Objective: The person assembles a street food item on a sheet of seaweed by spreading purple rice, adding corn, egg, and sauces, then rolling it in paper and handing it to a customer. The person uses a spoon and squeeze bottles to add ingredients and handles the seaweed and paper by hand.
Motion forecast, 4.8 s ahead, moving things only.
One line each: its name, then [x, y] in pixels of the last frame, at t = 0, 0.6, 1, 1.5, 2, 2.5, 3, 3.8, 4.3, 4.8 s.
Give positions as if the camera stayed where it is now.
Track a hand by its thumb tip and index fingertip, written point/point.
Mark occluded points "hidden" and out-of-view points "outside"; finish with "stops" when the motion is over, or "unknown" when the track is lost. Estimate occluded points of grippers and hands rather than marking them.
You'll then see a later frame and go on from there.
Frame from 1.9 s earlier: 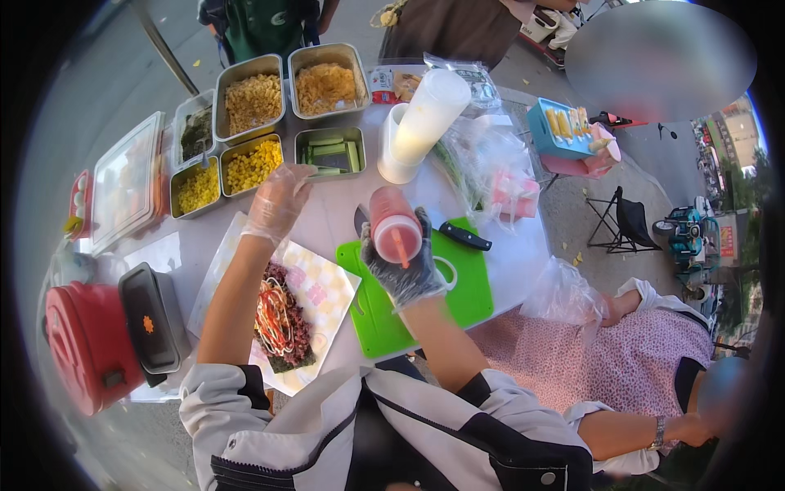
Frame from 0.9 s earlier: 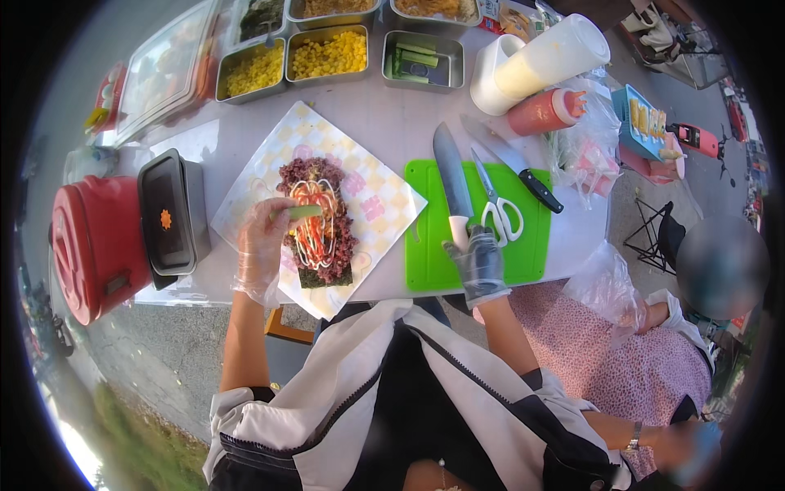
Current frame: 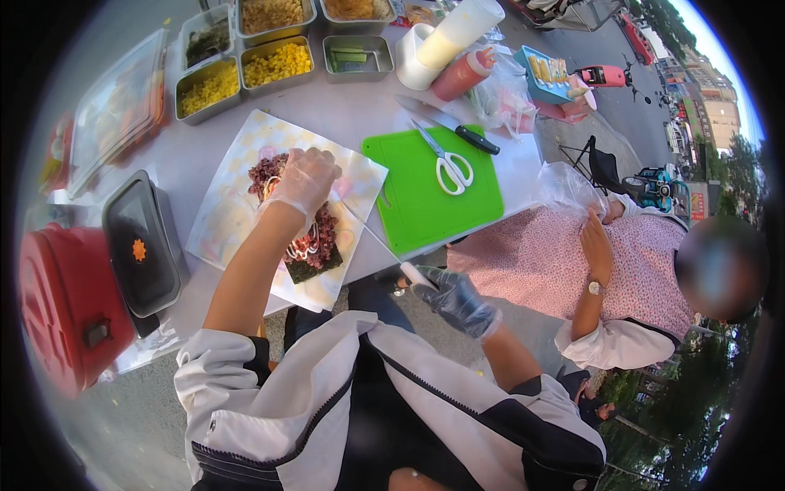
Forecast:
large white-handled knife: [386, 249] [400, 256] [431, 188] [411, 158] stops
cucumber strip: [307, 225] [296, 233] [296, 233] [296, 233] [296, 233] [303, 235] [290, 230] hidden hidden hidden
purple rice and seaweed roll: [300, 221] [300, 221] [300, 221] [300, 221] [294, 216] [300, 216] [293, 231] [279, 220] [284, 194] [283, 175]
yellow patterned wrapping paper: [291, 209] [284, 206] [286, 208] [299, 209] [289, 212] [292, 209] [286, 219] [271, 221] [263, 197] [280, 179]
left hand: [324, 178]/[329, 175] [355, 184]/[364, 173] [349, 186]/[355, 179] [317, 173]/[320, 164] [287, 280]/[299, 266] [300, 275]/[299, 265] [292, 260]/[285, 248] [244, 208]/[269, 196] [299, 216]/[283, 193] [302, 199]/[285, 168]
right hand: [417, 281]/[415, 265] [423, 300]/[423, 281] [436, 232]/[446, 215] [341, 237]/[329, 229] [357, 200]/[323, 217] [290, 137]/[284, 140] [304, 179]/[286, 182] [297, 223]/[265, 202] [280, 174]/[270, 168] [274, 135]/[281, 139]

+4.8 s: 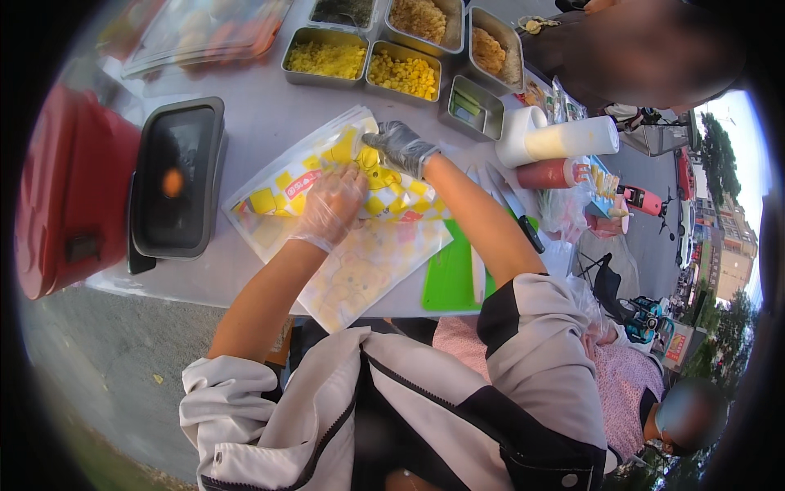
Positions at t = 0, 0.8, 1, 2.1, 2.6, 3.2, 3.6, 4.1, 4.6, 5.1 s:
purple rice and seaweed roll: [350, 182] [348, 196] [348, 213] [349, 248] [333, 247] [338, 249] [332, 228] [333, 216] [338, 212] [344, 200]
yellow patterned wrapping paper: [343, 184] [342, 199] [345, 215] [348, 248] [333, 246] [337, 249] [332, 227] [332, 215] [338, 212] [344, 199]
left hand: [359, 217]/[360, 179] [362, 231]/[363, 191] [359, 242]/[359, 208] [352, 253]/[354, 238] [324, 268]/[322, 221] [337, 267]/[345, 218] [334, 254]/[332, 214] [328, 239]/[324, 201] [339, 237]/[338, 205] [338, 222]/[345, 188]
right hand: [359, 138]/[361, 144] [358, 135]/[384, 119] [357, 133]/[384, 119] [347, 261]/[375, 218] [342, 264]/[347, 220] [336, 261]/[342, 226] [344, 254]/[346, 221] [340, 237]/[340, 209] [347, 224]/[351, 203] [351, 213]/[358, 192]

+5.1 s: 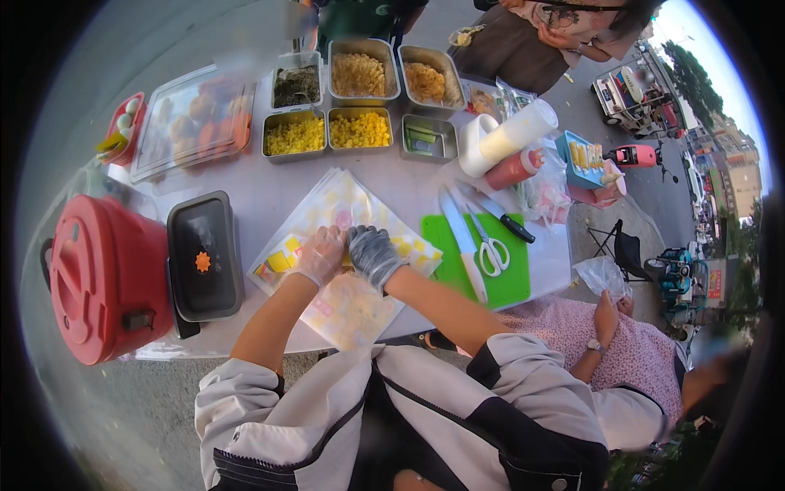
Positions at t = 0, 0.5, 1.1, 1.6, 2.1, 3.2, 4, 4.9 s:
purple rice and seaweed roll: [345, 247] [348, 247] [336, 250] [337, 248] [356, 245] [364, 246] [349, 246] [345, 248]
yellow patterned wrapping paper: [345, 247] [348, 247] [330, 250] [335, 247] [351, 234] [364, 238] [349, 236] [342, 234]
left hand: [345, 267]/[342, 237] [341, 246]/[345, 228] [322, 275]/[308, 263] [313, 237]/[310, 233] [359, 262]/[357, 232] [372, 261]/[368, 230] [355, 258]/[356, 214] [340, 253]/[344, 238]
right hand: [354, 257]/[355, 238] [349, 258]/[352, 234] [354, 239]/[354, 233] [352, 242]/[351, 232] [358, 238]/[353, 227] [389, 243]/[393, 240] [347, 266]/[348, 236] [352, 250]/[345, 236]

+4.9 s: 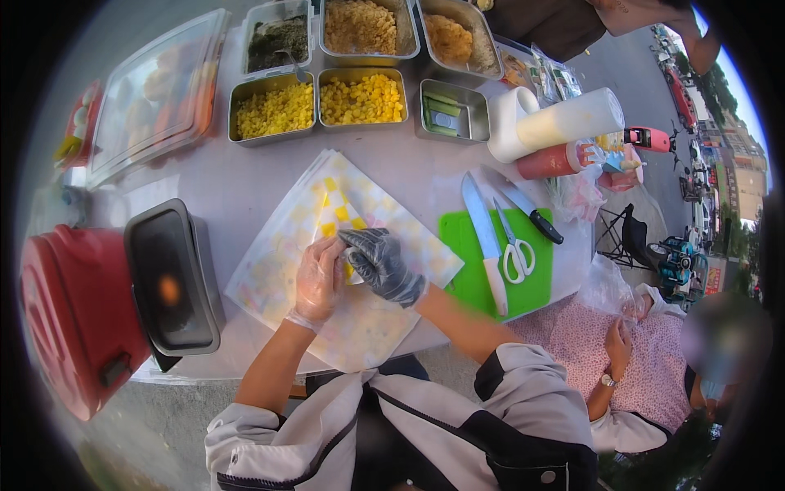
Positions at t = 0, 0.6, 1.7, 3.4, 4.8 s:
purple rice and seaweed roll: [343, 254] [345, 237] [357, 190] [336, 363] [402, 330]
yellow patterned wrapping paper: [340, 236] [343, 229] [357, 190] [329, 354] [402, 330]
left hand: [338, 259]/[342, 242] [339, 227]/[338, 224] [344, 198]/[347, 161] [342, 342]/[346, 295] [394, 370]/[363, 328]
right hand: [352, 257]/[344, 240] [348, 231]/[349, 226] [374, 181]/[373, 169] [364, 400]/[391, 385] [401, 360]/[392, 307]

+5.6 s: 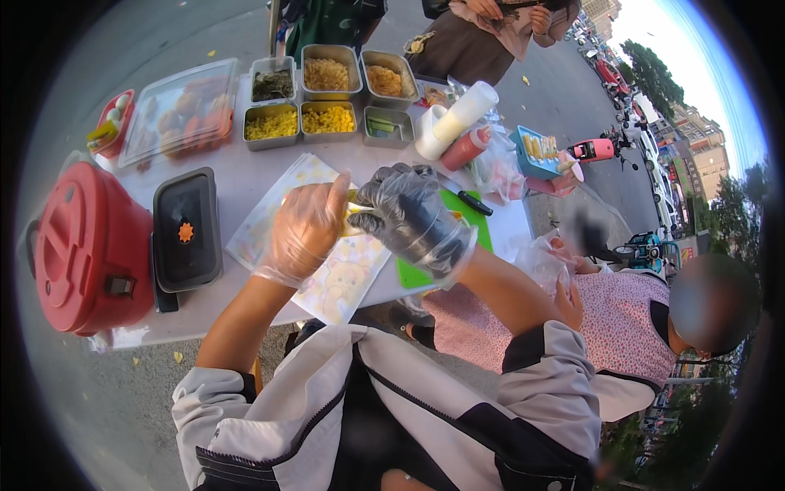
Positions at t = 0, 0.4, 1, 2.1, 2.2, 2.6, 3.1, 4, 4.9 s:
purple rice and seaweed roll: [347, 211] [326, 203] [355, 232] [344, 240] [345, 240] [359, 258] [301, 217] [392, 238] [455, 280]
yellow patterned wrapping paper: [347, 211] [330, 201] [365, 221] [344, 240] [345, 240] [351, 262] [295, 230] [387, 251] [448, 289]
torn scrap of wrapping paper: hidden hidden hidden hidden hidden hidden [379, 237] [441, 244] [488, 249]
left hand: [335, 207]/[343, 172] [329, 215]/[314, 170] [364, 261]/[369, 217] [351, 268]/[360, 224] [353, 271]/[364, 231] [353, 283]/[364, 234] [324, 243]/[304, 175] [391, 253]/[387, 192] [434, 293]/[450, 246]
right hand: [362, 219]/[369, 207] [354, 232]/[347, 219] [416, 123]/[395, 119] [386, 239]/[378, 225] [386, 241]/[374, 228] [371, 237]/[369, 221] [379, 241]/[378, 227] [426, 253]/[418, 218] [468, 263]/[462, 240]

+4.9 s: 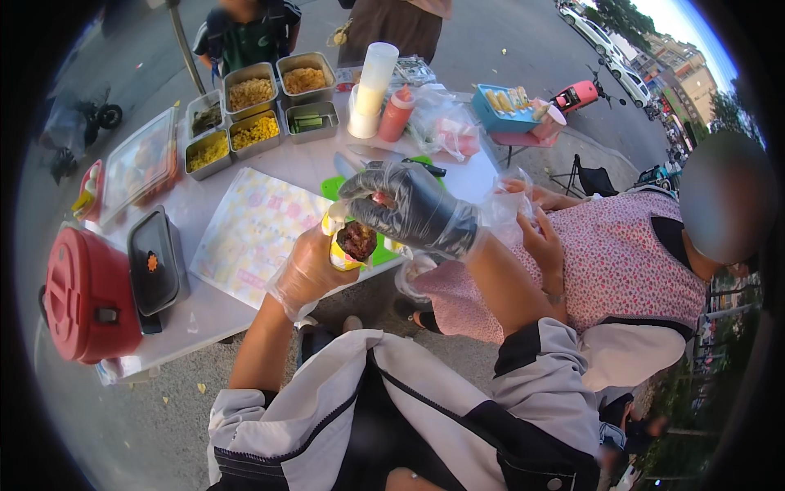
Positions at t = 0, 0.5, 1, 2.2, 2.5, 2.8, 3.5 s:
purple rice and seaweed roll: [353, 244] [412, 199] [505, 163] hidden hidden [593, 128] [593, 128]
yellow patterned wrapping paper: [347, 255] [406, 214] [499, 169] hidden hidden [593, 128] [593, 128]
torn scrap of wrapping paper: [378, 199] [418, 263] [410, 307] [441, 246] [401, 265] [347, 274] hidden
left hand: [357, 266]/[356, 211] [425, 232]/[417, 185] [515, 184]/[511, 154] [441, 234]/[438, 213] [398, 272]/[401, 253] [362, 276]/[350, 252] [260, 279]/[235, 245]
right hand: [352, 219]/[346, 198] [417, 228]/[407, 230] [411, 274]/[402, 280] [445, 233]/[443, 232] [400, 243]/[389, 242] [350, 259]/[344, 262] [263, 237]/[265, 236]

